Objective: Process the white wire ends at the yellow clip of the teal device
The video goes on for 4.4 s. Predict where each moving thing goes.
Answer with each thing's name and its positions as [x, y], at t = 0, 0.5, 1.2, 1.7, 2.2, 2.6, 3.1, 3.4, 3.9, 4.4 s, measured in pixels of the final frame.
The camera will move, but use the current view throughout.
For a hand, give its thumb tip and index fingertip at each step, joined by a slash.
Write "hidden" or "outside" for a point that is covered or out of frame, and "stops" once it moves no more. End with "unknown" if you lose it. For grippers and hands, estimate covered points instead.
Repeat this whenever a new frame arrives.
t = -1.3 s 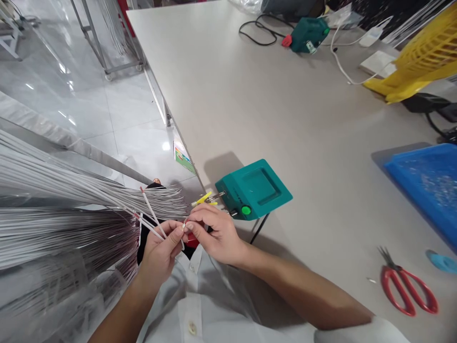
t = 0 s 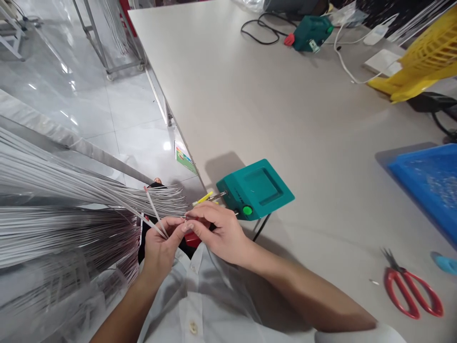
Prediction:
left hand: [187, 224]/[185, 222] [188, 226]/[186, 225] [187, 227]/[186, 226] [184, 224]/[184, 223] [187, 226]/[185, 226] [186, 225]/[184, 226] [182, 226]/[183, 222] [185, 232]/[178, 226] [186, 235]/[179, 228] [185, 229]/[179, 224]
right hand: [192, 222]/[186, 219] [191, 229]/[187, 229] [195, 219]/[189, 221] [198, 215]/[190, 214] [193, 221]/[189, 228] [190, 221]/[189, 228] [200, 213]/[193, 207] [193, 233]/[183, 212] [187, 236]/[189, 239] [194, 229]/[195, 234]

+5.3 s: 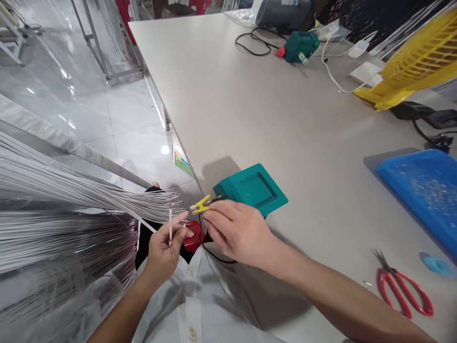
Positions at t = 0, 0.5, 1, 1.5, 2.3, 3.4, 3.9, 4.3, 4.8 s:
white wires with stripped ends: [171, 234] [170, 221] [174, 220] [172, 223] [160, 233] [186, 224] [172, 226] [165, 232] [171, 232]
left hand: [188, 231]/[187, 215] [187, 214]/[185, 202] [191, 213]/[186, 199] [188, 216]/[184, 203] [181, 225]/[180, 232] [197, 228]/[205, 243] [182, 221]/[186, 216] [178, 219]/[180, 216] [187, 228]/[191, 229]
right hand: [207, 224]/[203, 221] [213, 199]/[210, 202] [214, 196]/[210, 203] [207, 205]/[200, 186] [186, 226]/[179, 222] [190, 218]/[185, 227] [185, 228]/[186, 241] [190, 223]/[185, 227] [188, 222]/[188, 228]

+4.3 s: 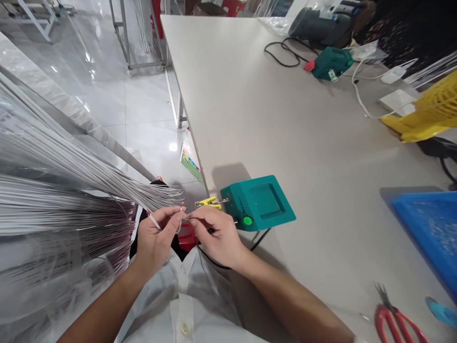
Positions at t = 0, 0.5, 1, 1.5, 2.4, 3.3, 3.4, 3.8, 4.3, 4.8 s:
white wires with stripped ends: [169, 224] [174, 225] [172, 227] [159, 226] [178, 250] [172, 231] [170, 230] [171, 231] [170, 235] [162, 228]
left hand: [184, 214]/[185, 211] [191, 224]/[194, 226] [185, 221]/[186, 230] [181, 220]/[179, 219] [185, 233]/[194, 228] [185, 226]/[187, 230] [183, 225]/[186, 228] [184, 228]/[186, 227] [182, 229]/[186, 227] [177, 220]/[180, 219]
right hand: [194, 220]/[188, 223] [193, 218]/[192, 224] [196, 219]/[192, 224] [203, 210]/[194, 211] [192, 215]/[199, 234] [188, 221]/[188, 225] [188, 220]/[187, 224] [190, 222]/[188, 225] [194, 221]/[188, 222] [205, 214]/[195, 212]

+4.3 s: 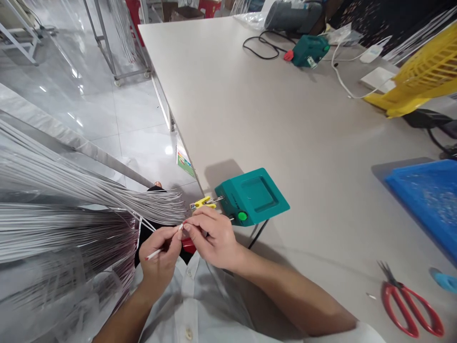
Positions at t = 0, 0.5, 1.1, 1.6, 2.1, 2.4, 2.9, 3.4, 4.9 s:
white wires with stripped ends: [168, 241] [160, 235] [169, 241] [162, 236] [174, 261] [164, 264] [164, 251] [166, 253] [169, 251]
left hand: [179, 234]/[184, 232] [173, 226]/[177, 224] [181, 232]/[185, 232] [175, 228]/[177, 226] [180, 241]/[190, 235] [181, 245]/[188, 244] [182, 238]/[186, 235] [180, 236]/[184, 236] [179, 234]/[183, 231]
right hand: [189, 224]/[184, 226] [199, 217]/[189, 216] [190, 227]/[184, 227] [197, 225]/[187, 222] [195, 234]/[195, 239] [195, 239]/[195, 248] [187, 236]/[182, 225] [185, 227]/[186, 236] [192, 230]/[186, 227]

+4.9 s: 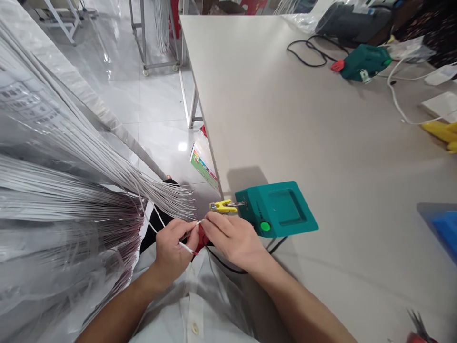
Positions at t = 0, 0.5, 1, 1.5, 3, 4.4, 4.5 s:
white wires with stripped ends: [184, 243] [178, 236] [184, 247] [183, 243] [181, 230] [184, 235] [181, 234]
right hand: [210, 228]/[203, 223] [210, 223]/[203, 218] [206, 227]/[203, 227] [208, 222]/[201, 222] [212, 224]/[205, 226] [201, 226]/[198, 223] [200, 225]/[198, 229]

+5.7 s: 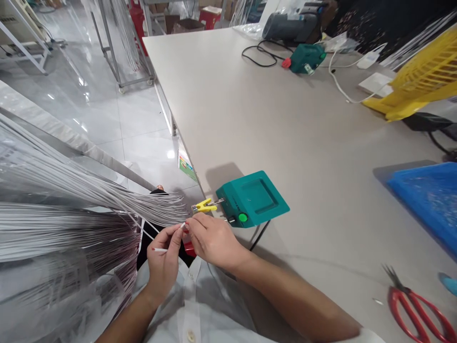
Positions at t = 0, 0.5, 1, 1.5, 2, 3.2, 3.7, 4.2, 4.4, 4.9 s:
white wires with stripped ends: [170, 241] [169, 241] [167, 250] [168, 245] [170, 231] [177, 226] [165, 233] [165, 239] [168, 237] [185, 232]
left hand: [182, 230]/[184, 228] [183, 235]/[187, 233] [181, 235]/[187, 230] [189, 235]/[190, 238] [187, 221]/[186, 207] [194, 221]/[189, 206] [182, 223]/[180, 222] [187, 231]/[188, 235] [186, 231]/[187, 233] [198, 234]/[199, 219]
right hand: [192, 229]/[188, 231] [190, 231]/[188, 234] [187, 229]/[193, 238] [195, 236]/[196, 239] [217, 207]/[205, 200] [210, 214]/[204, 194] [202, 222]/[193, 213] [188, 225]/[187, 229] [190, 228]/[186, 227] [191, 223]/[186, 230]

